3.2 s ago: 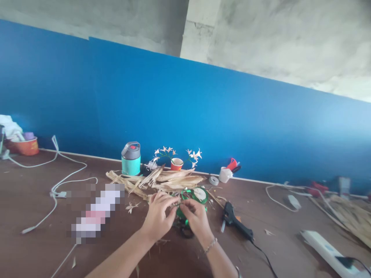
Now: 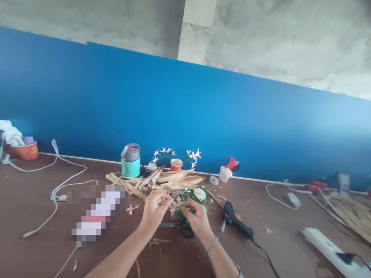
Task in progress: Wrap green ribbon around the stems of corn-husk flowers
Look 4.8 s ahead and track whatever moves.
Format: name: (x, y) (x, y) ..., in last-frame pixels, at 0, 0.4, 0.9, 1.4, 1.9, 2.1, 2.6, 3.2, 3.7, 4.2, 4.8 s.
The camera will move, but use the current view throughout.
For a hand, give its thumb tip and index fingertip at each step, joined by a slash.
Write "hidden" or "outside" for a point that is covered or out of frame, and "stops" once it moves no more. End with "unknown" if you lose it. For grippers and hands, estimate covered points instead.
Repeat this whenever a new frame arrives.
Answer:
corn-husk flower sprig with green stem: (174, 205) (174, 205) (181, 203) (181, 205) (180, 211) (181, 211) (180, 216) (174, 207) (168, 201) (164, 197) (158, 196)
green satin ribbon: (182, 217) (182, 217) (182, 222) (182, 223) (179, 228) (180, 230) (180, 234) (182, 217) (182, 212) (181, 203) (179, 203)
left hand: (170, 199)/(170, 201) (166, 198)/(169, 200) (161, 198)/(166, 204) (174, 199)/(173, 202) (178, 204)/(176, 214) (180, 204)/(179, 209) (182, 210)/(178, 218) (177, 209)/(181, 206) (170, 199)/(171, 201) (166, 193)/(166, 195) (160, 189)/(160, 189)
right hand: (181, 206)/(181, 210) (181, 206)/(181, 210) (191, 203)/(190, 203) (189, 204)/(189, 204) (185, 211)/(185, 210) (185, 212)/(184, 211) (184, 216)/(184, 214) (180, 209)/(182, 212) (188, 202)/(189, 194) (185, 231)/(177, 227) (191, 233)/(181, 225)

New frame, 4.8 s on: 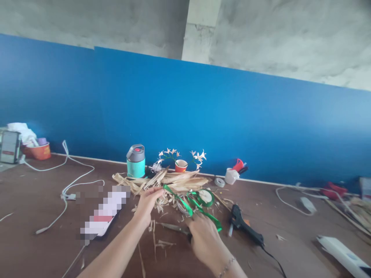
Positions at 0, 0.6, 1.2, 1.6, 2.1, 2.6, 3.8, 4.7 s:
corn-husk flower sprig with green stem: (163, 197) (162, 197) (163, 198) (173, 200) (176, 202) stops
green satin ribbon: (184, 205) (176, 223) (175, 219) (180, 214) (179, 214) (179, 215) stops
black-handled scissors: (183, 231) (190, 212) (183, 220) (186, 220) (184, 221) stops
left hand: (165, 191)/(165, 191) (165, 192)/(165, 191) (166, 192)/(165, 193) (171, 198)/(170, 196) (175, 200)/(172, 201) stops
right hand: (197, 236)/(186, 228) (193, 214)/(189, 207) (184, 224)/(181, 223) (178, 223)/(180, 216) (175, 223)/(177, 214) (178, 224)/(177, 214) (176, 220)/(178, 217) (178, 220)/(177, 216)

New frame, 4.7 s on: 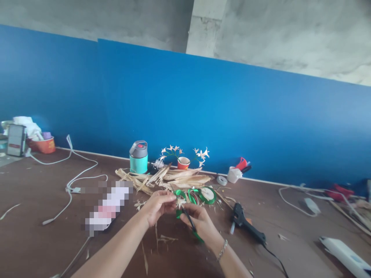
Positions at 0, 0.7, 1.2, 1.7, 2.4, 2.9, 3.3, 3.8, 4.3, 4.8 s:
corn-husk flower sprig with green stem: (179, 201) (180, 202) (181, 204) (180, 204) (179, 203) (171, 197) (165, 191) (159, 196) (157, 198) (159, 199)
green satin ribbon: (180, 214) (181, 214) (181, 216) (180, 217) (166, 227) stops
black-handled scissors: (188, 217) (190, 218) (191, 219) (190, 219) (191, 216) (178, 226) (175, 230) (177, 230) (177, 228) (178, 226)
left hand: (177, 198)/(174, 200) (178, 199)/(173, 201) (179, 202)/(174, 203) (179, 201)/(174, 204) (176, 198)/(171, 200) (170, 192)/(171, 186) (162, 183)/(160, 184) (163, 177)/(161, 181) (167, 182)/(162, 187) (156, 185)/(154, 188)
right hand: (180, 216)/(179, 212) (180, 216)/(181, 213) (182, 217)/(182, 216) (181, 218)/(182, 215) (183, 213)/(184, 206) (182, 238)/(181, 225) (178, 250)/(177, 229) (180, 243)/(176, 228) (182, 240)/(177, 229) (184, 234)/(178, 226)

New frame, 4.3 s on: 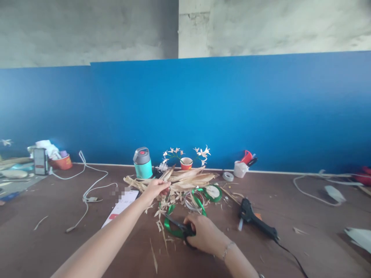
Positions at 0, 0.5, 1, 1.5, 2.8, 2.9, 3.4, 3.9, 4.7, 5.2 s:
green satin ribbon: (170, 228) (170, 228) (179, 230) (185, 240) stops
black-handled scissors: (183, 228) (184, 226) (187, 216) (189, 218) (187, 224) stops
single corn-husk flower: (147, 209) (147, 209) (151, 205) (173, 201) (181, 206) (180, 208) (176, 204) (174, 203) (180, 184) (179, 185)
left hand: (171, 184)/(168, 189) (161, 188)/(161, 191) (149, 206)/(152, 208) (174, 202)/(177, 203) (181, 211)/(183, 210) (181, 211)/(183, 213) (176, 208)/(176, 210) (176, 207)/(175, 208) (186, 188)/(185, 192) (185, 188)/(182, 193)
right hand: (192, 239)/(187, 229) (193, 234)/(187, 226) (195, 224)/(190, 216) (198, 229)/(191, 218) (187, 208)/(187, 214) (184, 211)/(184, 216) (221, 200)/(218, 204) (218, 207)/(214, 205) (191, 201)/(191, 199) (187, 196)/(184, 199)

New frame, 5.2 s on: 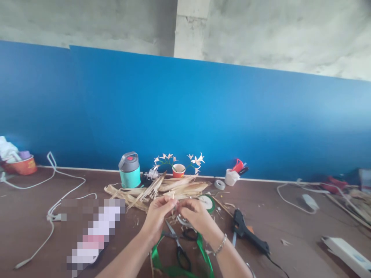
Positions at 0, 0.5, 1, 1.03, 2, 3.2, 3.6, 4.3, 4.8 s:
single corn-husk flower: (172, 198) (172, 199) (170, 195) (170, 195) (169, 195) (167, 193) (166, 190) (170, 194) (169, 195)
thin stem wire: (179, 218) (179, 226) (175, 218) (176, 218) (175, 215) (175, 213) (174, 213) (175, 216) (175, 217)
left hand: (177, 201)/(174, 206) (178, 202)/(176, 209) (175, 200)/(172, 205) (175, 200)/(172, 205) (175, 201)/(174, 204) (171, 198)/(171, 200) (170, 197)/(171, 196) (174, 200)/(176, 201) (176, 201)/(175, 207)

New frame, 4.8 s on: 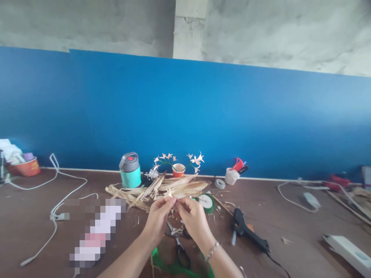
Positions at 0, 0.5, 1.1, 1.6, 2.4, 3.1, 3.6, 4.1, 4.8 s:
single corn-husk flower: (169, 194) (166, 189) (172, 191) (170, 191) (175, 194) (179, 201) stops
thin stem wire: (175, 215) (177, 226) (176, 226) (177, 227) (175, 222) (177, 227) stops
black hot glue gun: (245, 228) (245, 228) (245, 228) (245, 228) (241, 211) (194, 217) stops
left hand: (176, 200)/(175, 206) (172, 195)/(172, 197) (175, 198)/(176, 200) (174, 198)/(174, 201) (178, 200)/(177, 202) (179, 204)/(178, 209) stops
right hand: (177, 203)/(173, 208) (176, 208)/(173, 209) (175, 205)/(174, 211) (178, 208)/(174, 211) (243, 218)/(244, 215) (189, 216)/(189, 217) (191, 217)/(191, 223) (191, 217)/(191, 224) (192, 220)/(191, 226)

